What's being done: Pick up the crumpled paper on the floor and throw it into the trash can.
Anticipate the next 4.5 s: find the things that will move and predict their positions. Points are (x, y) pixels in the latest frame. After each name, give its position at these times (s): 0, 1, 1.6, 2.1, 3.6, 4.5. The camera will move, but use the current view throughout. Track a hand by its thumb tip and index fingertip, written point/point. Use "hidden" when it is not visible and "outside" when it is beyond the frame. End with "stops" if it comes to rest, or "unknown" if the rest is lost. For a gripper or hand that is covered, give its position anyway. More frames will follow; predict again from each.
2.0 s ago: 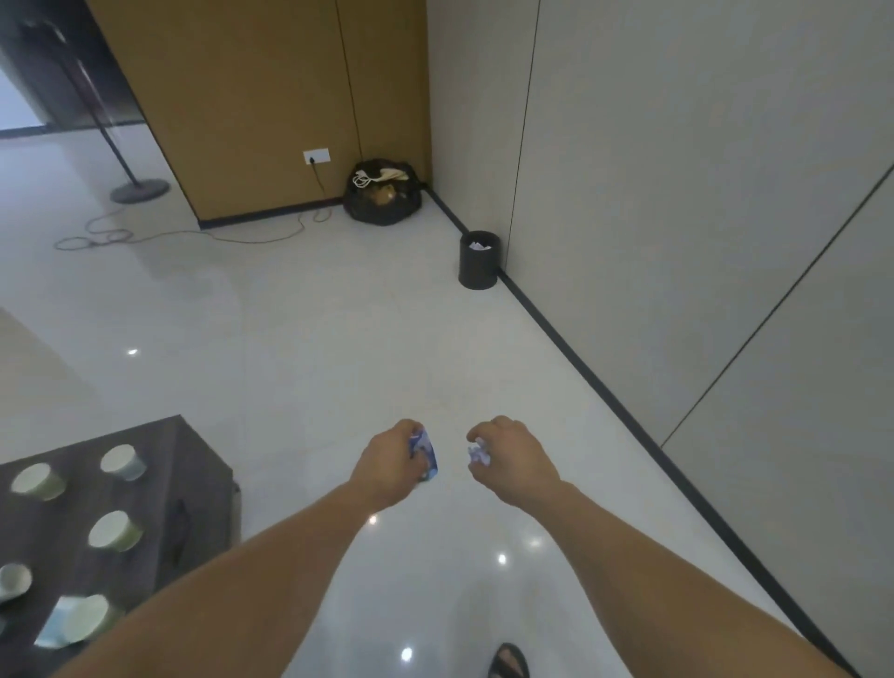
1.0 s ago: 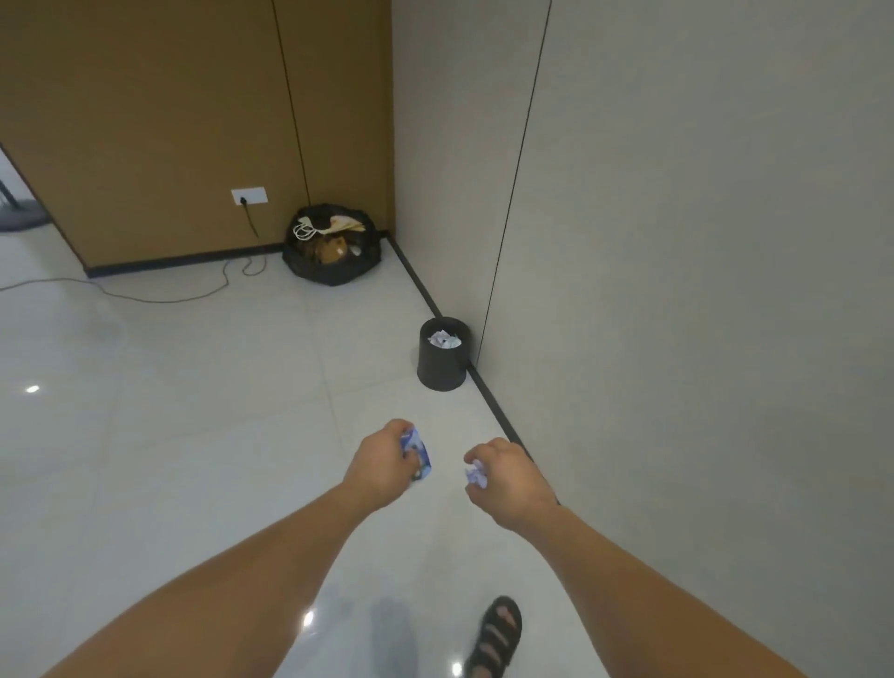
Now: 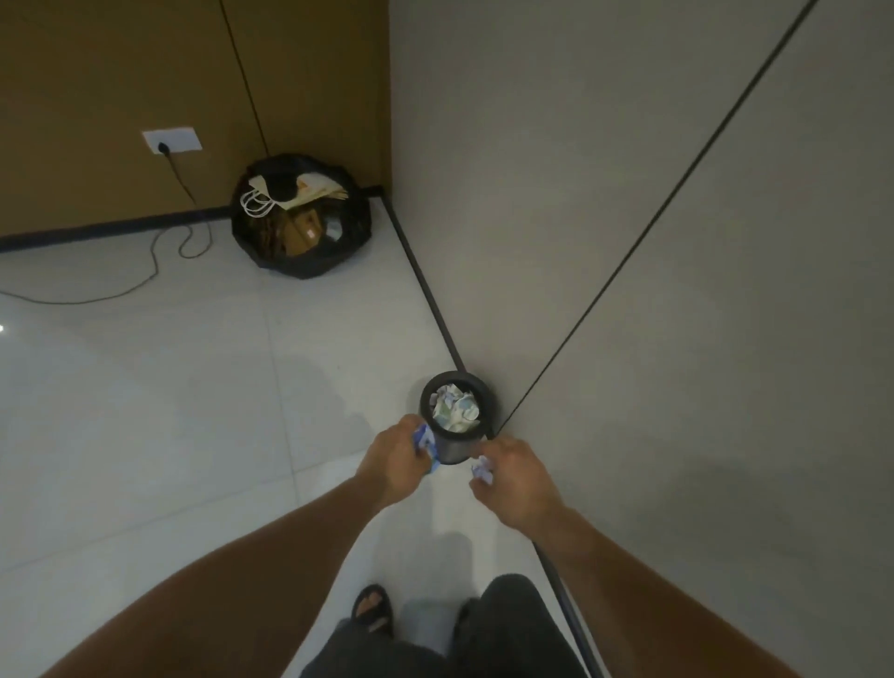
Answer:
crumpled blue wrapper: (426, 443) (452, 385) (434, 357) hidden hidden hidden
crumpled white and purple paper: (482, 470) (457, 413) hidden hidden hidden hidden
left hand: (427, 448)/(422, 423) (454, 408)/(447, 390) (412, 362)/(403, 341) (337, 353)/(304, 334) unknown
right hand: (476, 473)/(478, 465) (451, 418)/(460, 400) (428, 368)/(432, 343) (362, 349)/(345, 314) unknown

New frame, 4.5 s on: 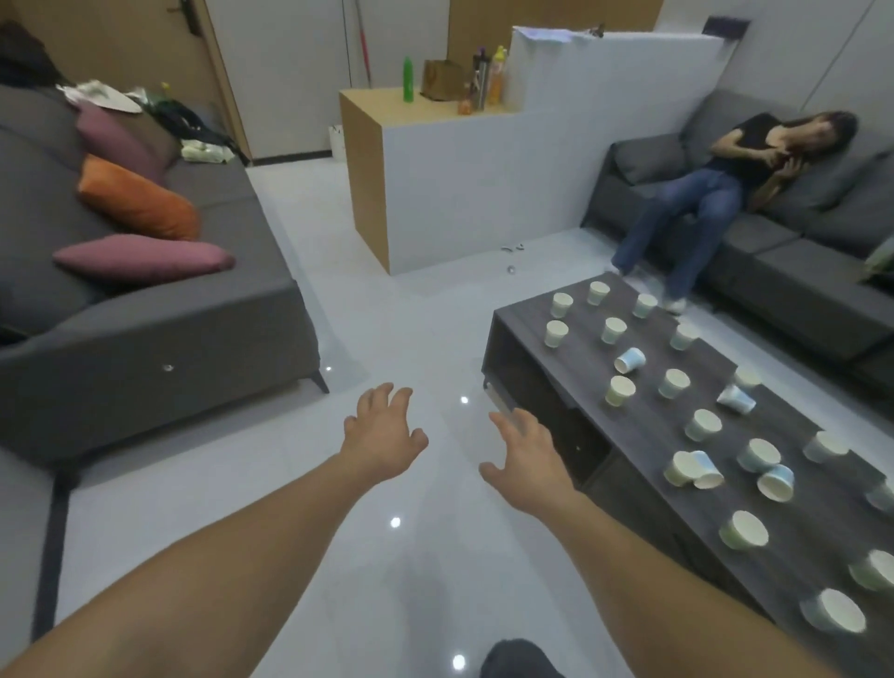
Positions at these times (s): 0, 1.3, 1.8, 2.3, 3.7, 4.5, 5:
small crumpled blue-white paper cup: (511, 268) (511, 268) (511, 268) (511, 268) (509, 268) (497, 247) (512, 233)
left hand: (418, 428)/(403, 387) (434, 175)/(432, 163) (460, 150)/(458, 143) (487, 137)/(486, 133) (504, 259)/(500, 259) (498, 250)/(498, 249) (513, 236)/(512, 235)
right hand: (481, 462)/(496, 410) (459, 193)/(469, 179) (479, 161)/(487, 152) (499, 151)/(509, 145) (510, 271)/(511, 268) (506, 249)/(506, 243) (522, 244)/(523, 241)

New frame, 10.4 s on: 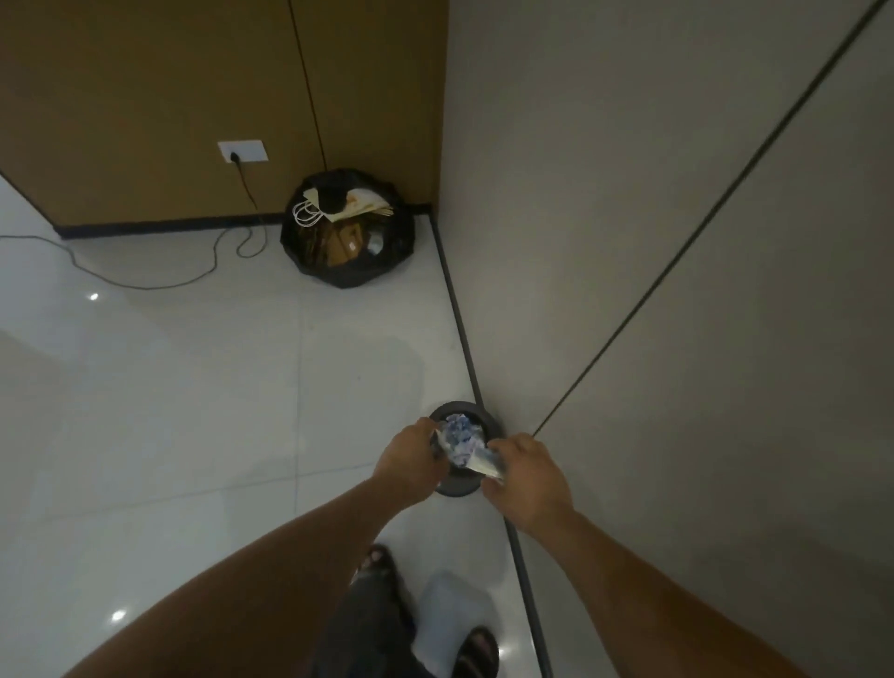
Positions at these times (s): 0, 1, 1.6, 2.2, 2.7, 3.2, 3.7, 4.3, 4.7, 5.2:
flattened blue-white paper cup: (486, 461) (463, 435) hidden hidden hidden hidden hidden hidden hidden hidden
left hand: (443, 453)/(435, 430) (439, 429)/(433, 414) (393, 360)/(377, 343) (193, 612)/(122, 618) unknown
right hand: (486, 477)/(491, 439) (455, 447)/(467, 433) (435, 376)/(443, 351) (285, 512)/(246, 466) outside unknown

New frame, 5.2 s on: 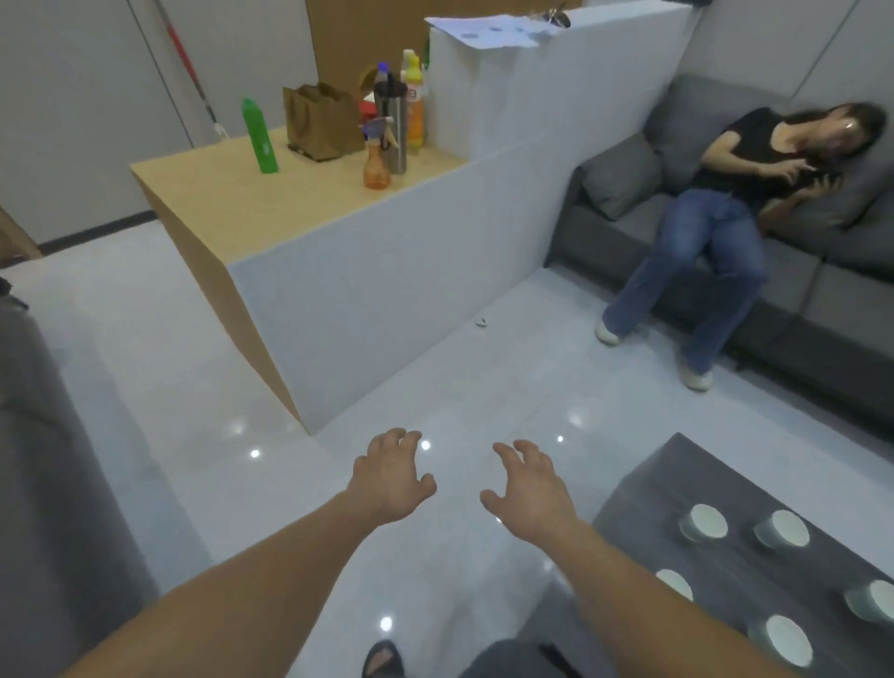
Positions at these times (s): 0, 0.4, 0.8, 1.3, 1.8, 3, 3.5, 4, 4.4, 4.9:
crumpled green-white paper cup: (482, 322) (482, 322) (482, 322) (482, 322) (482, 322) (548, 304) (583, 297) (651, 380) (673, 483) (686, 575)
left hand: (431, 473)/(415, 429) (477, 337)/(465, 314) (504, 260)/(491, 248) (498, 259)/(489, 255) (478, 326)/(472, 322) (561, 284)/(561, 282) (589, 272)/(600, 271) (649, 349)/(675, 354) (677, 452)/(700, 468) (704, 557)/(728, 581)
right hand: (483, 490)/(498, 442) (508, 359)/(521, 334) (534, 279)/(542, 263) (518, 267)/(524, 262) (487, 323)/(490, 312) (551, 287)/(571, 286) (591, 288)/(618, 298) (633, 380)/(672, 409) (651, 488)/(691, 534) (656, 565)/(698, 610)

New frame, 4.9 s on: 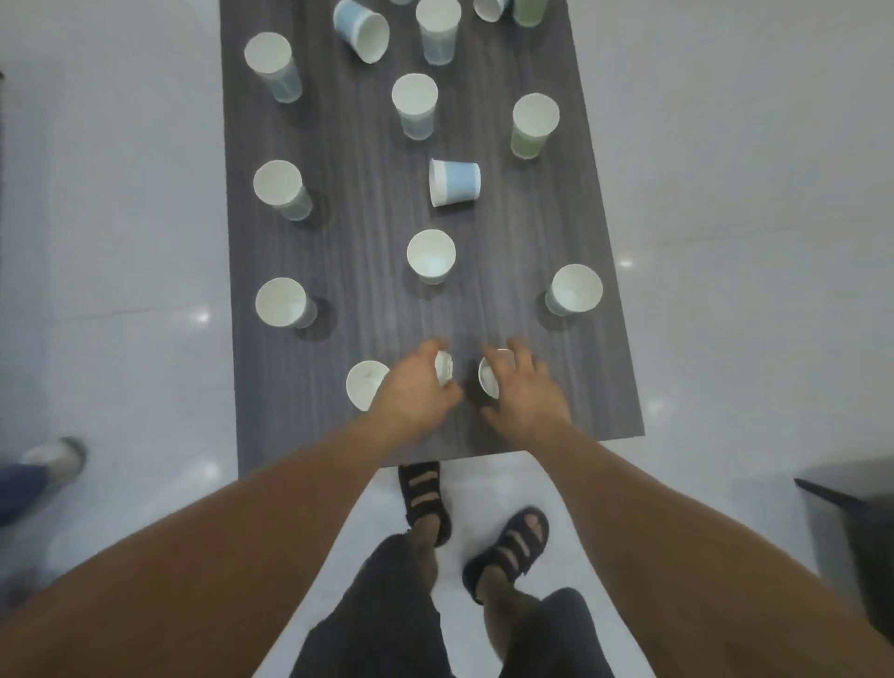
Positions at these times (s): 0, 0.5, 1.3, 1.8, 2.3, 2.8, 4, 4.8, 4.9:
crumpled green-white paper cup: (443, 368) (622, 321) outside outside outside outside outside hidden hidden
white paper cup: (494, 373) (675, 378) outside outside outside outside outside outside outside
left hand: (452, 382)/(442, 340) (620, 345)/(607, 299) outside outside outside outside outside outside outside
right hand: (485, 408)/(488, 345) (682, 395)/(704, 332) outside outside outside outside outside outside outside

